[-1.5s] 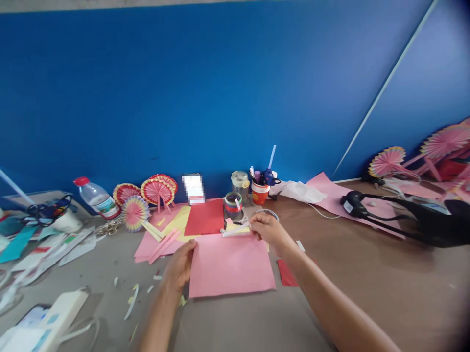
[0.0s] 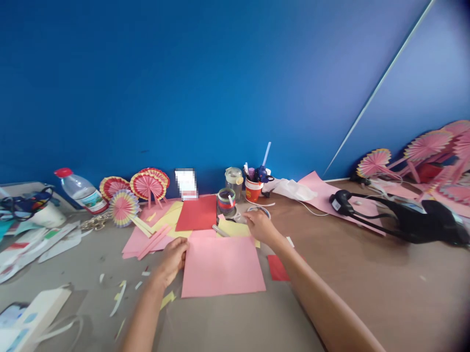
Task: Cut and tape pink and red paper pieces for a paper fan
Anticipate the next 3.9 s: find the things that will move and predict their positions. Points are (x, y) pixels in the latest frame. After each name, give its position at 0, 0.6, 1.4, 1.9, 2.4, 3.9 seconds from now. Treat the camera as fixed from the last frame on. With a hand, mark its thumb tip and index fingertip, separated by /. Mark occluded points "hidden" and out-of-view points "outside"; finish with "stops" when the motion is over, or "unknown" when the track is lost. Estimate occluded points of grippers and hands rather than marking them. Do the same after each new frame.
pink paper sheet: (222, 266) (223, 285) (226, 311) stops
yellow paper rectangle: (238, 230) (238, 231) (225, 265) (217, 286) (223, 270) (257, 237)
small red paper rectangle: (278, 269) (278, 269) (278, 269) (278, 269) (278, 269) (210, 279)
left hand: (193, 245)/(188, 245) (191, 252)/(190, 254) (185, 275)/(179, 280) (194, 266)/(190, 272) (190, 255)/(189, 265) (202, 271)/(196, 282)
right hand: (249, 220)/(242, 218) (250, 219)/(243, 217) (235, 247)/(224, 250) (229, 267)/(221, 265) (235, 251)/(231, 248) (219, 268)/(211, 260)

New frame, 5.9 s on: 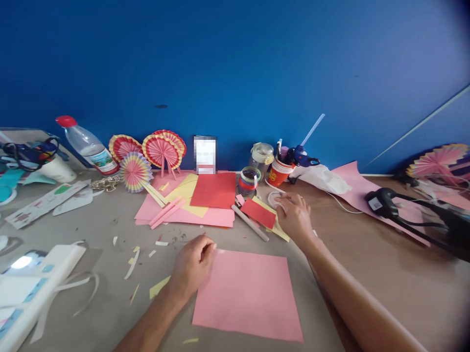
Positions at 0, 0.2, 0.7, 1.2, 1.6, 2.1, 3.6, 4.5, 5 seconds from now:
large red paper sheet: (214, 191) (214, 191) (209, 187) (225, 250) (244, 271) (251, 289) (239, 285) (235, 283) (235, 278)
left hand: (212, 244)/(212, 254) (212, 245)/(213, 253) (203, 235)/(204, 239) (204, 235)/(205, 224) (221, 247)/(222, 235) (216, 259)/(210, 230) (198, 281)/(210, 269) (202, 275)/(214, 272) (206, 271)/(217, 268)
right hand: (278, 205)/(273, 202) (241, 205)/(237, 201) (217, 200)/(215, 203) (252, 257)/(249, 251) (266, 246)/(262, 233) (271, 257)/(269, 234) (264, 268)/(257, 270) (266, 280)/(251, 272) (266, 276)/(253, 269)

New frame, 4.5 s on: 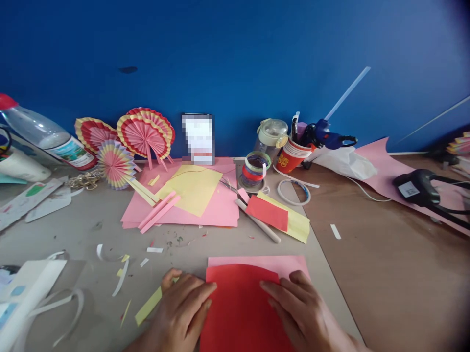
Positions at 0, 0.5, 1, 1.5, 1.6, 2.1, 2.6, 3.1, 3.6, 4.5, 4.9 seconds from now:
pink paper sheet: (286, 264) (286, 264) (286, 264) (286, 264) (286, 264) (286, 264) (287, 257) (277, 254) (288, 253) stops
large red paper sheet: (244, 309) (244, 303) (244, 299) (243, 297) (243, 297) (243, 295) (244, 295) (249, 295) (248, 292) (245, 290) (243, 289)
left hand: (202, 292)/(217, 289) (207, 286)/(220, 283) (208, 285)/(222, 279) (209, 280)/(221, 274) (208, 280)/(220, 274) (209, 279)/(221, 271) (204, 287)/(221, 281) (209, 288)/(217, 264) (208, 285)/(216, 267) (206, 281)/(216, 268) (207, 278)/(215, 268)
right hand: (281, 296)/(262, 287) (280, 289)/(264, 280) (277, 286)/(262, 277) (275, 281)/(261, 274) (276, 281)/(261, 274) (275, 278)/(261, 269) (280, 281)/(264, 274) (287, 282)/(271, 275) (283, 277)/(270, 270) (278, 276)/(264, 267) (274, 273)/(261, 264)

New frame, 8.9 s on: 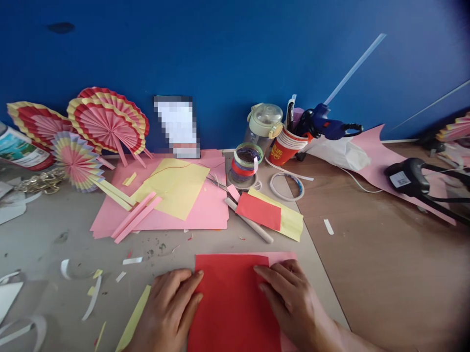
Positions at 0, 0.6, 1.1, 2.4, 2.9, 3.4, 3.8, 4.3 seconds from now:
large red paper sheet: (233, 302) (233, 301) (233, 302) (233, 302) (233, 308) (236, 316) stops
left hand: (195, 292)/(203, 274) (196, 292)/(204, 275) (196, 293)/(203, 275) (197, 293)/(203, 275) (195, 291)/(204, 276) (194, 295)/(204, 282) (207, 276)/(216, 263) (186, 270)/(193, 271)
right hand: (269, 280)/(255, 271) (269, 278)/(255, 270) (268, 277)/(255, 266) (269, 276)/(255, 263) (276, 265)/(258, 258) unknown

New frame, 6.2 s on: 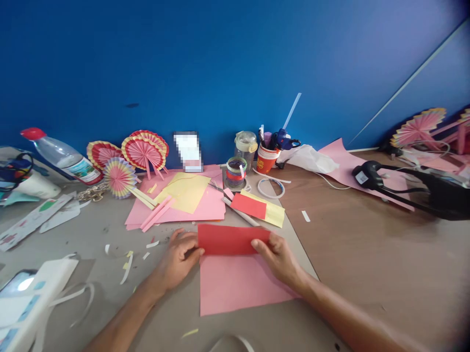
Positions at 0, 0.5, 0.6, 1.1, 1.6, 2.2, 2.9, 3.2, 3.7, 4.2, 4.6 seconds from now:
pink paper sheet: (244, 280) (234, 271) (236, 271) (234, 277) (234, 273) (227, 271) stops
large red paper sheet: (232, 241) (221, 235) (219, 230) (217, 220) (216, 219) (216, 217) stops
left hand: (199, 246)/(201, 253) (192, 233)/(192, 242) (192, 234)/(192, 241) (193, 233)/(191, 240) (195, 240)/(192, 244) (195, 236)/(190, 234) (194, 234)/(189, 217) (194, 237)/(192, 224) (212, 255)/(217, 241) (215, 256)/(217, 239) (216, 257)/(217, 239)
right hand: (252, 239)/(247, 235) (258, 244)/(251, 230) (256, 242)/(249, 226) (245, 236)/(241, 217) (245, 234)/(241, 215) (238, 248)/(228, 245) (227, 259)/(223, 236) (225, 259)/(223, 235) (225, 259)/(223, 235) (225, 259)/(223, 234) (225, 261)/(221, 238)

